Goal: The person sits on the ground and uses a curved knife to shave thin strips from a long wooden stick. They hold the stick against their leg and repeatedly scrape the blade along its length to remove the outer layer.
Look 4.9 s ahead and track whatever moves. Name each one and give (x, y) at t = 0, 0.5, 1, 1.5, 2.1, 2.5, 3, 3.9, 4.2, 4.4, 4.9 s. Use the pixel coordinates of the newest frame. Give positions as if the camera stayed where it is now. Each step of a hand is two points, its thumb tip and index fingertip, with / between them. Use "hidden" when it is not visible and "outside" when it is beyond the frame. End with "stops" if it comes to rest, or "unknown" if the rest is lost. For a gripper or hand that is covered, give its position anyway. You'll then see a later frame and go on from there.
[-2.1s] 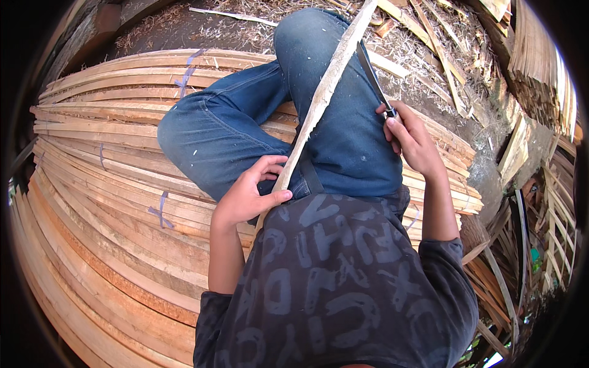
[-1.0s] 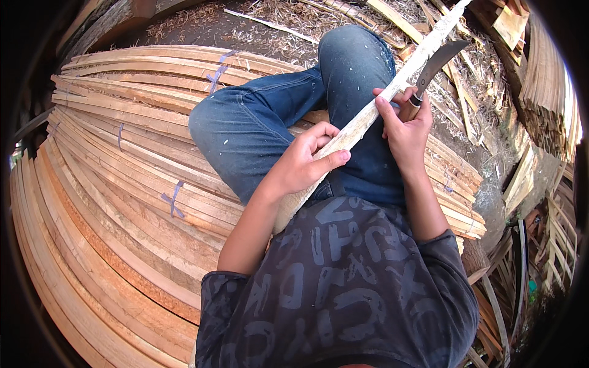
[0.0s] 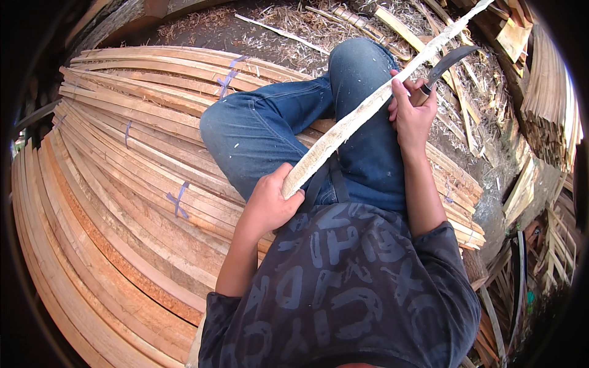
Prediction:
long pale wooden stick: (379, 98) (353, 60) (287, 22) (306, 107) (328, 69) (372, 61) (382, 83) (368, 96) (373, 88) stops
curved knife: (436, 72) (413, 91) (442, 113) (476, 127) (514, 128) (413, 96) (400, 94) (392, 92) (441, 61) (382, 103) (409, 63)
left hand: (301, 191)/(295, 183) (363, 161)/(366, 149) (405, 131)/(399, 93) (294, 108)/(293, 83) (328, 77)/(307, 71) (349, 101)/(332, 99) (362, 112)/(355, 120) (354, 113)/(348, 131) (354, 110)/(350, 131) stops
right hand: (396, 80)/(414, 86) (377, 125)/(398, 122) (408, 146)/(423, 139) (448, 169)/(463, 158) (502, 132)/(492, 134) (421, 115)/(424, 129) (407, 108)/(415, 126) (395, 103)/(417, 115) (440, 76)/(448, 96) (389, 114)/(411, 123) (414, 76)/(433, 92)

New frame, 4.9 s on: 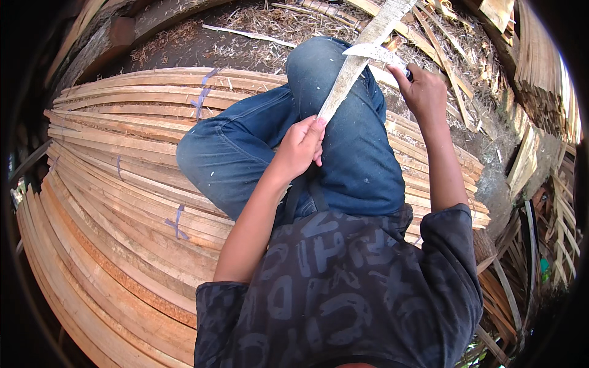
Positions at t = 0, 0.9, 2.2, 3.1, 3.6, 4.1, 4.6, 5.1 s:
curved knife: (380, 54) (395, 51) (412, 20) (371, 60) (384, 42) (414, 16) (384, 48) (481, 20)
right hand: (387, 69)/(412, 82) (401, 69)/(423, 85) (417, 34)/(439, 54) (381, 70)/(409, 79) (392, 55)/(419, 62) (408, 35)/(430, 45) (399, 49)/(422, 54) (458, 18)/(464, 36)

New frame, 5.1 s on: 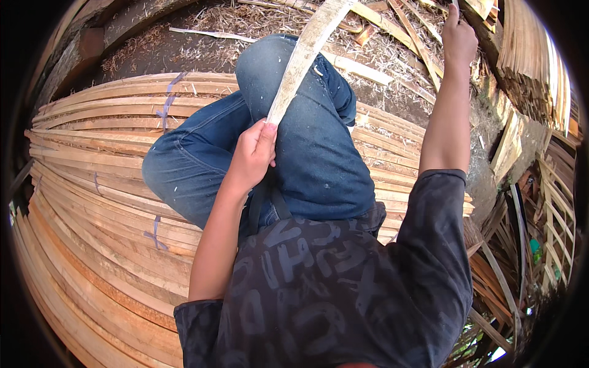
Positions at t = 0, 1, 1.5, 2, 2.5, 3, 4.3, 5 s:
long pale wooden stick: (288, 88) (290, 87) (284, 89) (284, 86) (286, 84) (283, 83) (278, 78) (283, 83)
curved knife: (455, 4) (380, 0) (370, 12) (375, 3) outside (339, 24) outside outside
right hand: (428, 3)/(436, 21) (373, 16)/(395, 19) (396, 17)/(409, 28) (360, 20)/(381, 23) (382, 7)/(403, 17) (373, 17)/(393, 29) (365, 3)/(388, 25) (395, 2)/(408, 15)

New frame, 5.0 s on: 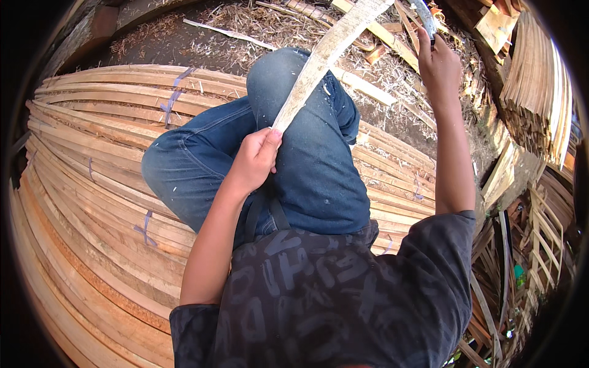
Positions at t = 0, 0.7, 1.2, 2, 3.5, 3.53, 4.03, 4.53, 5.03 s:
long pale wooden stick: (298, 97) (289, 92) (282, 92) (284, 91) (283, 91) (286, 91) (286, 81) stops
curved knife: (424, 16) (377, 67) (316, 56) (311, 39) outside outside outside outside outside
left hand: (278, 130)/(278, 153) (276, 126)/(266, 150) (271, 122)/(259, 147) (272, 120)/(263, 148) (273, 121)/(262, 149) (274, 119)/(263, 147) stops
right hand: (421, 32)/(430, 45) (366, 84)/(357, 100) (330, 63)/(353, 75) (337, 28)/(361, 40) (386, 11)/(393, 34) (403, 10)/(403, 33) outside/(382, 21) outside/(406, 18) (440, 8)/(434, 30)

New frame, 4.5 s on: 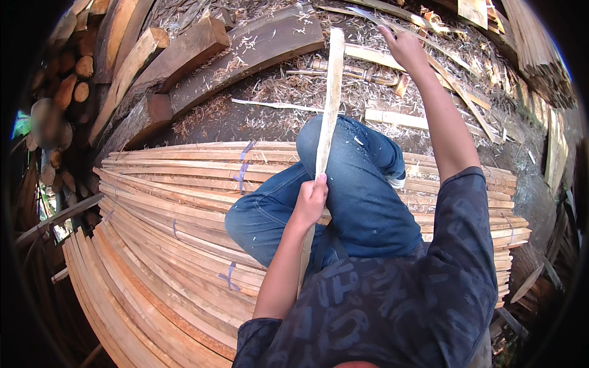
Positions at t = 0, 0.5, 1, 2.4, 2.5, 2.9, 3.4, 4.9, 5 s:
long pale wooden stick: (324, 147) (321, 147) (331, 147) (335, 146) (332, 148) (332, 148) (330, 159) (324, 156) (326, 154)
curved knife: (371, 17) (413, 8) (410, 8) (390, 13) (383, 20) (353, 52) (342, 138) (333, 114) (339, 87)
left hand: (322, 175)/(317, 200) (319, 174)/(315, 198) (326, 177)/(325, 202) (333, 178)/(328, 206) (329, 177)/(326, 205) (329, 175)/(327, 205) (328, 178)/(323, 206) (325, 175)/(328, 200) (327, 173)/(329, 199)
right hand: (371, 35)/(393, 49) (413, 22)/(423, 44) (404, 17)/(417, 37) (393, 27)/(408, 37) (417, 19)/(427, 17) (366, 50)/(389, 65) (355, 138)/(381, 136) (338, 120)/(369, 110) (342, 101)/(373, 92)

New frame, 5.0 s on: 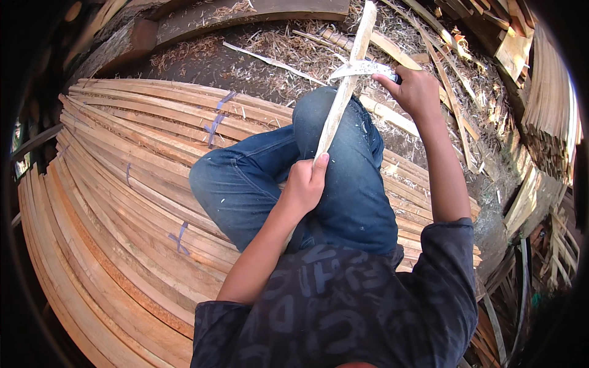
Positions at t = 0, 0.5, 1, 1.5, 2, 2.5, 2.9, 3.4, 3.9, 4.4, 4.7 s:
long pale wooden stick: (329, 132) (333, 130) (329, 127) (333, 130) (339, 140) (338, 136) stops
curved knife: (367, 68) (392, 29) (394, 27) (375, 26) (359, 122) (372, 79) (379, 61) (383, 55) (384, 53) (372, 54) (374, 55)
left hand: (325, 154)/(316, 181) (326, 155)/(316, 181) (325, 155)/(317, 180) (327, 157)/(320, 182) (334, 162)/(326, 181) (334, 158)/(327, 178) stops
right hand: (366, 83)/(397, 87) (401, 52)/(412, 75) (406, 45)/(419, 67) (390, 32)/(407, 55) (369, 129)/(401, 135) (378, 89)/(417, 94) (383, 70)/(422, 75) (383, 68)/(423, 79) (392, 66)/(428, 78) (389, 53)/(424, 61) (382, 65)/(409, 66)

